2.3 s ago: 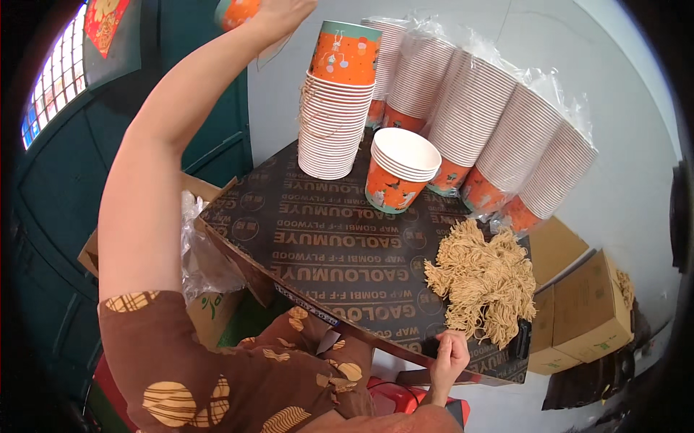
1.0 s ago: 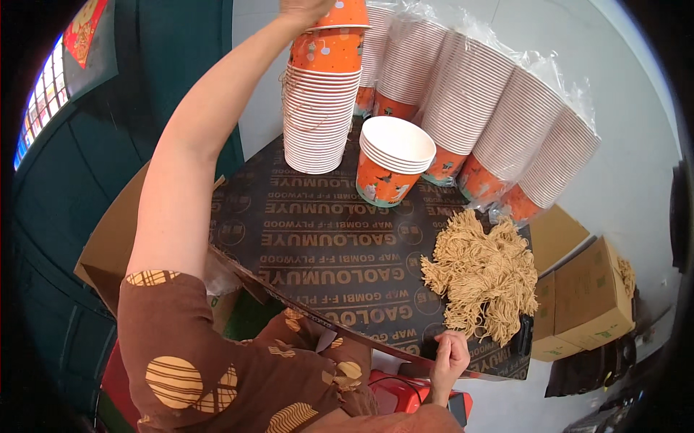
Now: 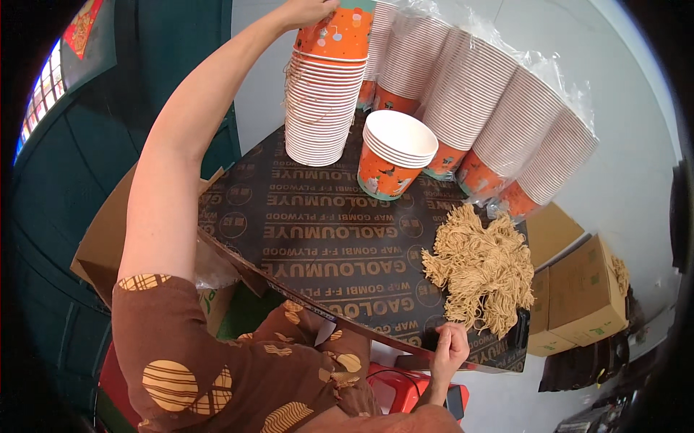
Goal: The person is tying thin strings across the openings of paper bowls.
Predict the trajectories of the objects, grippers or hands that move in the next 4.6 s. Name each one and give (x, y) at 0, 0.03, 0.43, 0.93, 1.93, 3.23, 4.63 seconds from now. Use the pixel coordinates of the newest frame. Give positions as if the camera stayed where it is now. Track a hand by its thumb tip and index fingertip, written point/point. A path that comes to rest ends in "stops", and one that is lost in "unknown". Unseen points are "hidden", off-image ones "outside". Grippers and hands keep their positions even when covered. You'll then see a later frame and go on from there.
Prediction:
short stack of orange paper bowls: (391, 166) (391, 166) (391, 166) (395, 167) (396, 176) (397, 255) (405, 272)
orange paper bowl: (401, 134) (401, 134) (401, 134) (409, 136) (411, 144) (421, 226) (434, 225)
left hand: (338, 2)/outside (336, 1)/outside (333, 12)/outside (385, 137)/(386, 135) (405, 163)/(398, 155) (384, 242)/(382, 239) (388, 272)/(400, 257)
right hand: (445, 329)/(440, 333) (445, 329)/(440, 332) (446, 329)/(440, 333) (446, 329)/(440, 331) (443, 329)/(438, 330) (441, 298)/(452, 274) (429, 252)/(430, 251)

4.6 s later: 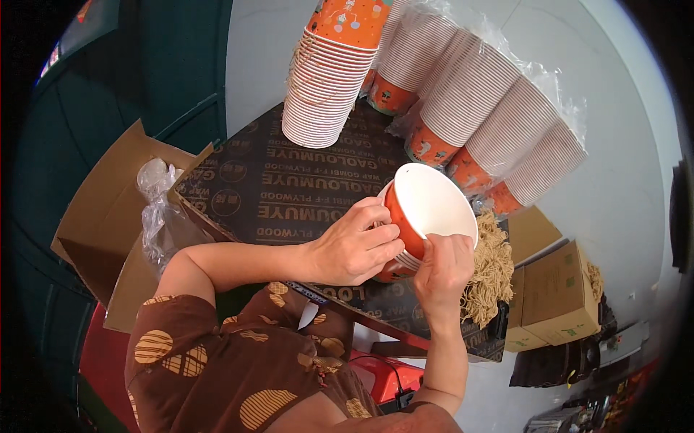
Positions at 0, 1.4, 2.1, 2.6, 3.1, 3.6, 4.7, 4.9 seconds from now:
short stack of orange paper bowls: (399, 258) (392, 142) stops
orange paper bowl: (429, 214) (402, 238) (392, 224) (386, 225) (381, 234) stops
left hand: (383, 257)/(399, 244) (368, 121)/(381, 111) (361, 253)/(391, 234) (343, 223)/(355, 226) (321, 214)/(346, 223) (302, 224)/(334, 212) (302, 232)/(321, 226) (311, 241)/(332, 230)
right hand: (426, 240)/(428, 239) (404, 264)/(408, 261) (470, 313)/(473, 304) (465, 321)/(466, 318) (464, 322)/(465, 317) (468, 312)/(467, 316) (464, 310)/(465, 305) (461, 314)/(463, 312)

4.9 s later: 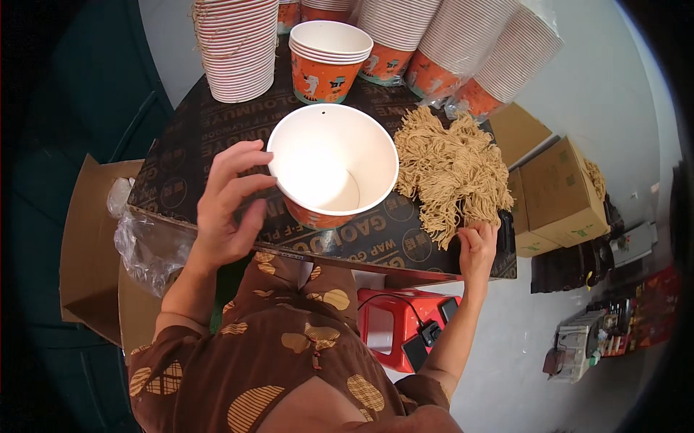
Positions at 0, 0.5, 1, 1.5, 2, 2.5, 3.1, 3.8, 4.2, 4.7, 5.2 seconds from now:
orange paper bowl: (332, 166) (330, 166) (324, 164) (320, 165) (309, 159) stops
thin tan string: hidden (405, 241) (395, 247) (366, 226) (353, 210) (353, 209) (355, 225) (361, 181) (376, 171) (380, 167) (382, 168)
left hand: (256, 201)/(270, 181) (310, 218)/(322, 202) (307, 209)/(316, 199) (297, 195)/(309, 187) (331, 177)/(342, 173) (338, 207)/(347, 204) (337, 186)/(331, 186) (343, 179)/(337, 180) (355, 179)/(349, 183) (368, 167)/(366, 174) (374, 174)/(374, 175)
right hand: (461, 233)/(463, 231) (366, 284)/(361, 278) (340, 265)/(336, 266) (352, 225)/(351, 238) (347, 214)/(345, 231) (346, 212)/(342, 227) (358, 244)/(357, 240) (379, 176)/(370, 176) (388, 173)/(377, 174) (390, 175)/(380, 177) (394, 167)/(391, 166)

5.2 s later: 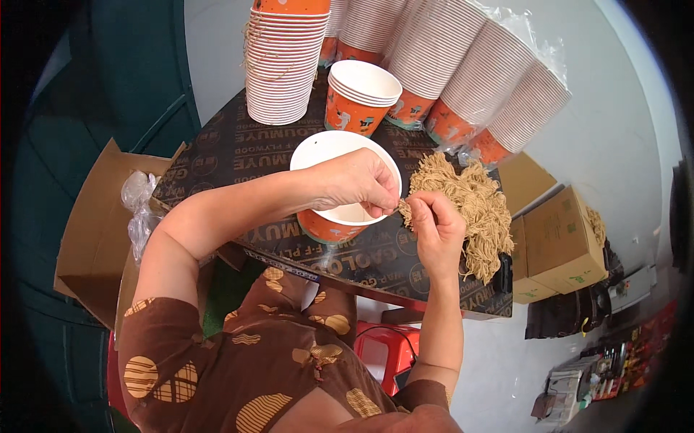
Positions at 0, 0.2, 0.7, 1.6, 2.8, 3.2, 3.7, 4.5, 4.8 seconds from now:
left hand: (394, 208)/(393, 209) (392, 212)/(392, 209) (392, 208)/(391, 206) (388, 213)/(387, 207) (391, 208)/(388, 203) (389, 209)/(387, 202) (385, 204)/(390, 199) (384, 209)/(382, 200) (385, 210)/(381, 199)
right hand: (411, 204)/(408, 203) (405, 195)/(404, 192) (414, 210)/(410, 204) (400, 210)/(404, 207) (392, 217)/(397, 211) (392, 213)/(398, 212) (392, 214)/(396, 214) (402, 212)/(400, 199) (394, 215)/(392, 199)

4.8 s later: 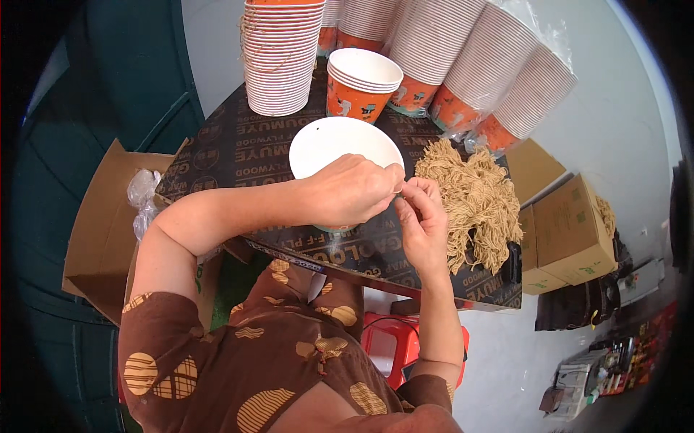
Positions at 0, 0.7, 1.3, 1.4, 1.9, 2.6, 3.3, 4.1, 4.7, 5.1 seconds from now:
thin tan string: (400, 194) (394, 199) (392, 202) (392, 201) (398, 223) stops
left hand: (388, 197)/(383, 187) (386, 192)/(382, 193) (375, 187)/(371, 184) (376, 180)/(372, 180) (320, 273)/(365, 266) (264, 247)/(295, 286) (258, 248)/(321, 262) (261, 249)/(328, 261) (263, 252)/(331, 264) (267, 254)/(335, 267)
right hand: (398, 202)/(395, 186) (397, 212)/(400, 209) (401, 219)/(402, 215) (399, 218)/(401, 214) (400, 282)/(400, 270) (347, 326)/(342, 311) (344, 322)/(338, 307) (334, 324)/(328, 310) (334, 326)/(328, 311) (329, 328)/(320, 316)

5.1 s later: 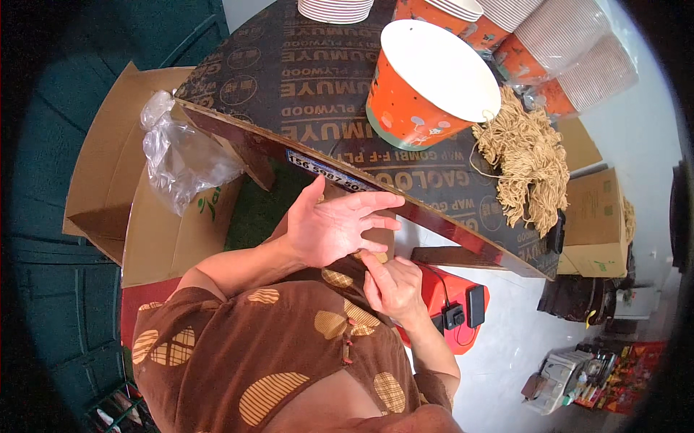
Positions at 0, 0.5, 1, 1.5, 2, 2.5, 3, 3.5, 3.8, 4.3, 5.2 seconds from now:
right hand: (370, 269)/(365, 253) (369, 267)/(362, 250) (372, 269)/(366, 252) (392, 261)/(399, 239) (387, 262)/(393, 239) (377, 263)/(385, 237) (374, 262)/(383, 236) (364, 267)/(366, 241) (363, 262)/(366, 235) (359, 261)/(363, 235) (477, 192)/(481, 175)

